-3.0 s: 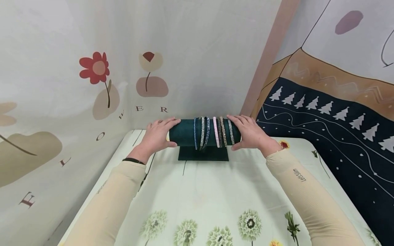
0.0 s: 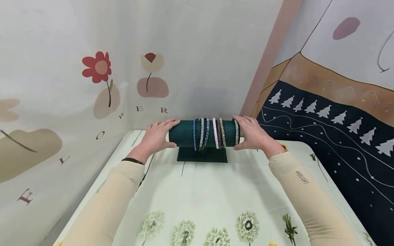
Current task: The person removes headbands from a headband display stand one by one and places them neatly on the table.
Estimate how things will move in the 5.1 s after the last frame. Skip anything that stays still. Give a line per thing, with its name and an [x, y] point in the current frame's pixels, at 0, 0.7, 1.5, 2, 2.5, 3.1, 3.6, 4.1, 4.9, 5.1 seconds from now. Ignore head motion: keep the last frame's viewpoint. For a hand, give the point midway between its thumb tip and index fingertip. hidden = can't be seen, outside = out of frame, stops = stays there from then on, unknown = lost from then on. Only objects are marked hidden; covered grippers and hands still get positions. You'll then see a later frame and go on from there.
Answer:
silver rhinestone headband: [237, 132] [241, 133] [244, 135] [246, 139] [251, 142] [255, 144] [257, 144] stops
right hand: [229, 132] [232, 133] [234, 134] [238, 139] [244, 141] [249, 143] [250, 144] stops

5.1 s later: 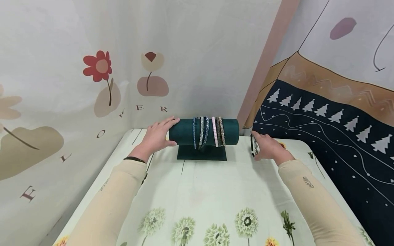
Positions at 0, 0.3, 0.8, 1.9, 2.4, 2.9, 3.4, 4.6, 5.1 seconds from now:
silver rhinestone headband: [255, 146] [255, 146] [252, 146] [244, 148] [241, 150] [237, 151] [234, 152] [233, 155] [233, 155]
right hand: [248, 145] [248, 145] [245, 146] [237, 147] [235, 149] [229, 149] [227, 152] stops

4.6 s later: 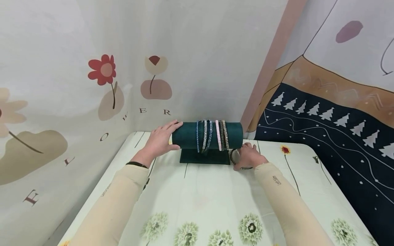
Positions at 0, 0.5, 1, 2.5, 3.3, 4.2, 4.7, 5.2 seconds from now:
right hand: [229, 159] [229, 158] [229, 158] [245, 154] [239, 141] [225, 137] [221, 136] [219, 135]

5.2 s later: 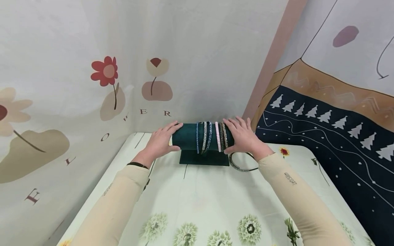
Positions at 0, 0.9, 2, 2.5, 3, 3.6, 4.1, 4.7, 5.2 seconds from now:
gold rhinestone headband: [225, 135] hidden [228, 135] [229, 134] [232, 133] [237, 134] [239, 134] [231, 134] [228, 135]

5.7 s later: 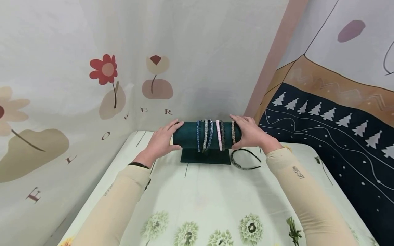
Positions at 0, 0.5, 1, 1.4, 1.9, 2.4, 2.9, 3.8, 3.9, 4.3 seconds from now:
gold rhinestone headband: [233, 133] [236, 132] [242, 131] [247, 131] [251, 135] [252, 136] [258, 138] [272, 155] [273, 156] [274, 161]
right hand: [226, 131] [229, 132] [232, 131] [235, 133] [240, 134] [243, 135] [250, 138] [268, 149] [268, 150] [269, 154]

